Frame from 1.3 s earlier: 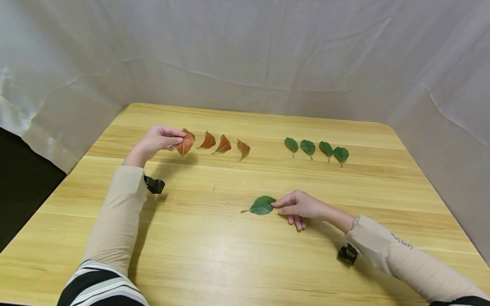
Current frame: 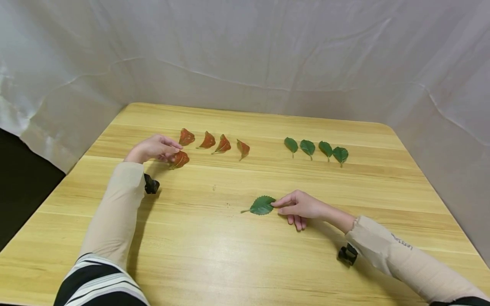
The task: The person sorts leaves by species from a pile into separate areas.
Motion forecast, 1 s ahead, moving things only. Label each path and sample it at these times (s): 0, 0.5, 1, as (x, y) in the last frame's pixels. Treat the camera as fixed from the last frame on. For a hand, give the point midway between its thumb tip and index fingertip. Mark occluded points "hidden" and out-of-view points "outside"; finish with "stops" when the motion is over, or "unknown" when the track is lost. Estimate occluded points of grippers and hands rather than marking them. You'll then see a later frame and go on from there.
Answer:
left hand: (181, 150) (176, 145) (184, 135)

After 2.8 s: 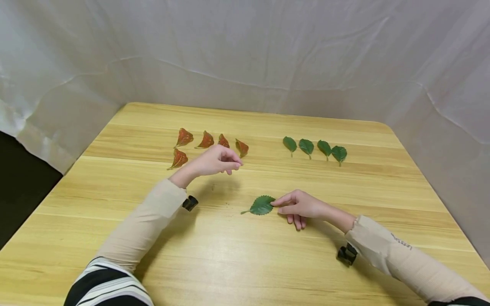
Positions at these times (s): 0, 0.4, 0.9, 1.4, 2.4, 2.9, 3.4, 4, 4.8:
green serrated leaf: (262, 205) (262, 205) (262, 205) (262, 205) (261, 205) (262, 206) (263, 208) (267, 202) (279, 185)
left hand: (242, 166) (247, 179) (249, 193) (247, 199) stops
right hand: (275, 208) (275, 208) (275, 208) (275, 209) (269, 204) (268, 205) (271, 207) (272, 193) (282, 178)

